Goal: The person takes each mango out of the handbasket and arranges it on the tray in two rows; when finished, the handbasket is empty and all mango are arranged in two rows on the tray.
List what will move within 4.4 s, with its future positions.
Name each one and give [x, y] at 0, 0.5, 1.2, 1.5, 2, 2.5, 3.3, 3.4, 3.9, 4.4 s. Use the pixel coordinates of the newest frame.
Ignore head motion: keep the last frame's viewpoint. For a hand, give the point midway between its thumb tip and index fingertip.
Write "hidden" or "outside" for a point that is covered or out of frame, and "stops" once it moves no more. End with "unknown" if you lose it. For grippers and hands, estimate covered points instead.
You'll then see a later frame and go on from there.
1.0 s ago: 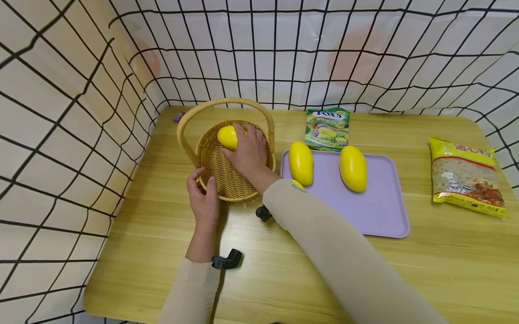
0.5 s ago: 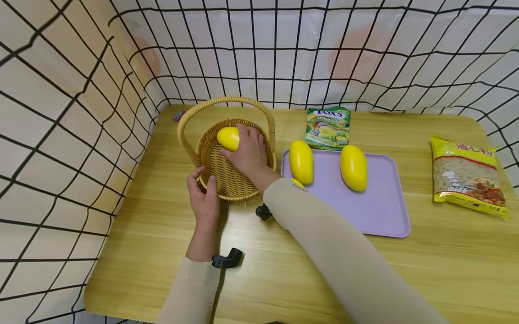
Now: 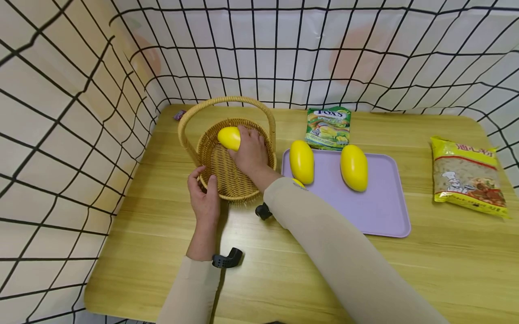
yellow mango: [233, 139] [232, 139] [224, 137] [218, 147] [242, 180] [293, 198] [351, 200] stops
right hand: [237, 138] [237, 137] [229, 136] [223, 147] [245, 180] [297, 198] [353, 198] stops

